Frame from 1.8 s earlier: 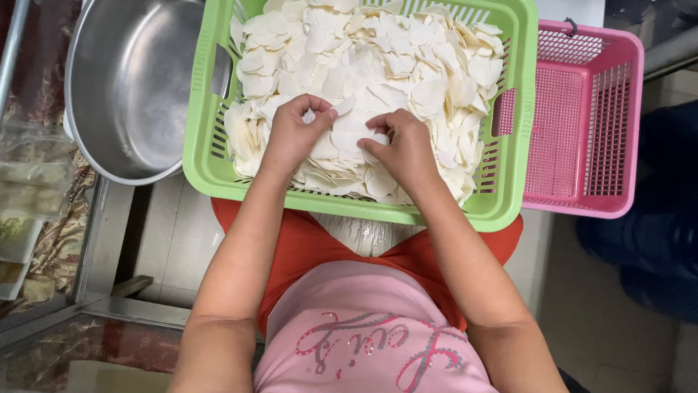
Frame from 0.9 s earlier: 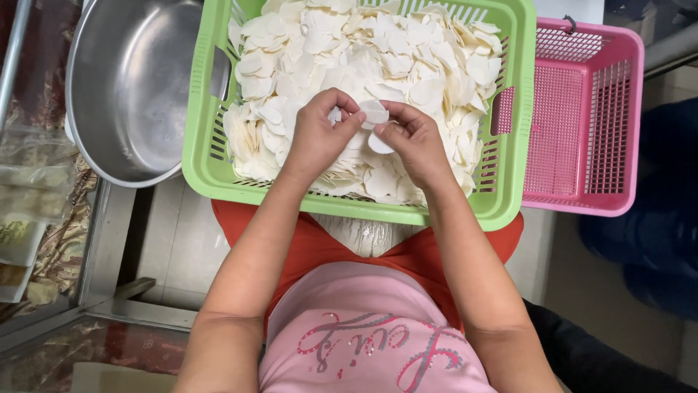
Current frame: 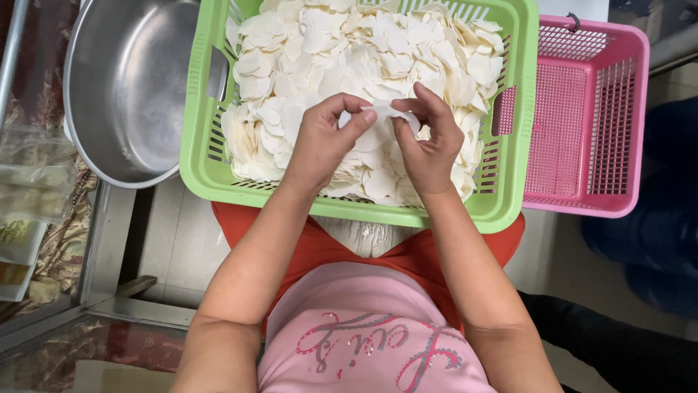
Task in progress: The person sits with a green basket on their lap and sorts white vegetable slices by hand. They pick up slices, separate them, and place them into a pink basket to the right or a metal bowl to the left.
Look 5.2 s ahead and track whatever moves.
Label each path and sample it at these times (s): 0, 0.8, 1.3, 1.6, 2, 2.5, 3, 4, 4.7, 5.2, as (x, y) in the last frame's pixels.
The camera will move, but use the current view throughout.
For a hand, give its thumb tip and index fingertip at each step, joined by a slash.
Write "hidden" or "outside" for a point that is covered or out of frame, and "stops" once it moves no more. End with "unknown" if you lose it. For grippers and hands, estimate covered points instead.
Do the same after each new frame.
torn white slice piece: (345, 119) (161, 76) (174, 90) stops
small round white slice: (386, 111) (493, 116) (562, 119) stops
bunch of thin white slices: hidden hidden (369, 125) (389, 119) (370, 115) (378, 117) (386, 115) (455, 108) (559, 121) (559, 121)
left hand: (371, 114)/(372, 110) (144, 62)/(145, 48) (332, 123)/(325, 95) (351, 133)/(346, 122) (360, 116)/(351, 101) (359, 115)/(358, 99) (360, 110)/(365, 96) (348, 79)/(353, 63) (356, 105)/(348, 74) (338, 86)/(347, 74)
right hand: (397, 112)/(417, 85) (565, 96)/(581, 67) (367, 145)/(379, 106) (399, 118)/(402, 103) (391, 119)/(391, 104) (391, 123)/(395, 114) (407, 114)/(402, 109) (454, 112)/(462, 94) (428, 106)/(435, 80) (386, 92)/(385, 79)

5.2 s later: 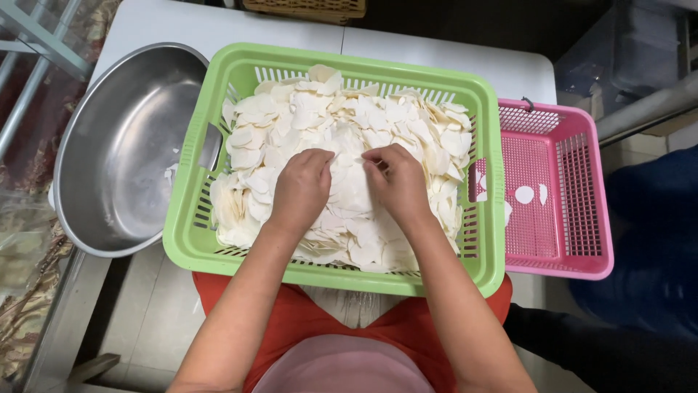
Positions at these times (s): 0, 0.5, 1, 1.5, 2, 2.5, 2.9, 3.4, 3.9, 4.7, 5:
bunch of small white slices: hidden (384, 151) (361, 157) (364, 173) (363, 173) (392, 177) (393, 175) (369, 176) (375, 178) (389, 184) (390, 186)
left hand: (324, 165)/(332, 155) (306, 153)/(315, 136) (345, 160)/(347, 152) (364, 169)/(362, 163) (350, 170)/(350, 143) (340, 183)/(335, 156) (315, 151)/(320, 141) (344, 173)/(349, 166) (353, 177)/(362, 173) (378, 183)/(377, 177) (374, 184)/(376, 182)
right hand: (366, 168)/(365, 158) (391, 159)/(392, 143) (374, 163)/(376, 148) (375, 165)/(377, 154) (392, 165)/(382, 156) (389, 175)/(390, 163) (383, 173)/(384, 158) (358, 185)/(371, 164) (370, 181)/(377, 177) (377, 184)/(383, 169) (377, 191)/(386, 175)

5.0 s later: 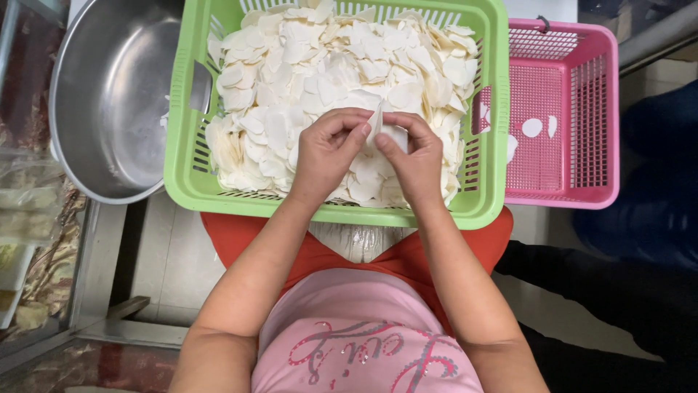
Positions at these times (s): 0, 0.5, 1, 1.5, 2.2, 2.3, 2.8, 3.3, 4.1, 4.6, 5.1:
bunch of small white slices: (384, 128) (405, 131) (451, 124) (480, 130) (529, 139) (529, 139) (529, 139) (529, 139) (529, 139) hidden hidden
large round white slice: hidden hidden hidden hidden hidden hidden (314, 111) (343, 119) (411, 112) (515, 121) (515, 121)
round white slice: hidden hidden hidden hidden hidden hidden hidden hidden hidden (313, 121) (298, 117)
left hand: (369, 127)/(371, 125) (384, 129)/(384, 130) (362, 125)/(371, 115) (419, 188)/(421, 188) (343, 107)/(338, 80) (340, 109)/(338, 85) (300, 96)/(306, 78) (337, 115)/(330, 89) (337, 107)/(343, 92) (326, 118)/(324, 113) (281, 87)/(299, 95)
right hand: (373, 135)/(383, 117) (427, 126)/(415, 123) (449, 127)/(453, 119) (531, 131)/(550, 100) (548, 121)/(554, 107) (505, 116)/(510, 105) (355, 124)/(360, 95) (358, 126)/(364, 99) (421, 116)/(423, 89) (506, 113)/(523, 84) (339, 144)/(346, 121)

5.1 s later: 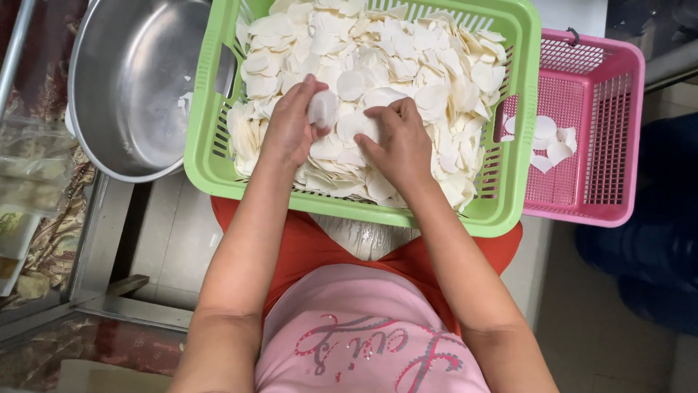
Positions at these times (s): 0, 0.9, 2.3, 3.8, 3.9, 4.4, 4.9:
round white slice: (323, 108) hidden (410, 138) (564, 167) stops
left hand: (309, 76)/(325, 86) (343, 117)/(343, 114) (351, 93)/(357, 93) (359, 133)/(358, 127) (347, 117)/(343, 110) (389, 119)/(373, 102) (358, 102)/(371, 98)
right hand: (360, 138)/(369, 115) (370, 139)/(372, 121) (422, 126)/(410, 117) (402, 125)/(409, 118) (415, 117)/(421, 113) (402, 119)/(413, 109) (402, 126)/(407, 121)

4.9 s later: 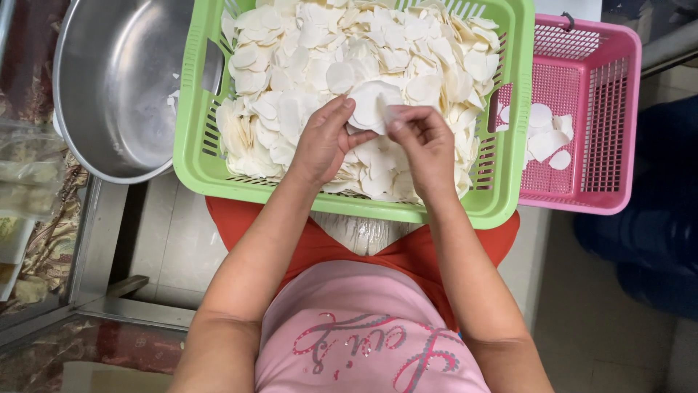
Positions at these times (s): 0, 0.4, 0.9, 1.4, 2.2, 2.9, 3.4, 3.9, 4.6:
bunch of oval white slices: (375, 107) (384, 98) (443, 111) (552, 143) stops
bunch of broad white slices: hidden hidden hidden hidden (385, 96) (376, 101) (390, 98) (391, 95) (417, 115)
left hand: (350, 98)/(364, 94) (363, 104)/(374, 101) (461, 166)/(478, 128) (369, 106)/(377, 71) (377, 127)/(371, 99) (184, 74)/(149, 32) (350, 114)/(349, 101) (367, 97)/(351, 86) (410, 158)/(411, 143)
right hand: (395, 122)/(401, 117) (369, 133)/(393, 98) (468, 118)/(447, 105) (585, 107)/(606, 108) (390, 105)/(392, 98) (395, 104)/(393, 95) (401, 104)/(406, 88) (400, 105)/(410, 85) (441, 97)/(406, 82)

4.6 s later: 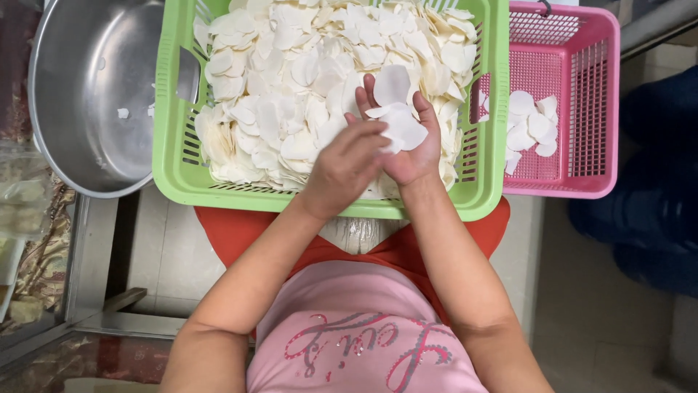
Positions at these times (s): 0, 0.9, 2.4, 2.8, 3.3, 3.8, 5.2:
bunch of broad white slices: (397, 112) (566, 102) (533, 128) stops
narrow white slice scrap: hidden (129, 59) (132, 120) stops
left hand: (389, 155)/(390, 140) (126, 65)/(121, 57) (311, 102)/(309, 91) (330, 106)/(331, 94) (334, 101)/(332, 91) (341, 106)/(333, 94) (343, 118)/(337, 96)
right hand: (419, 93)/(384, 80) (608, 83)/(592, 53) (379, 106)/(381, 90) (383, 107)/(385, 94) (389, 108)/(394, 101) (386, 108)/(390, 100) (381, 109)/(394, 120)

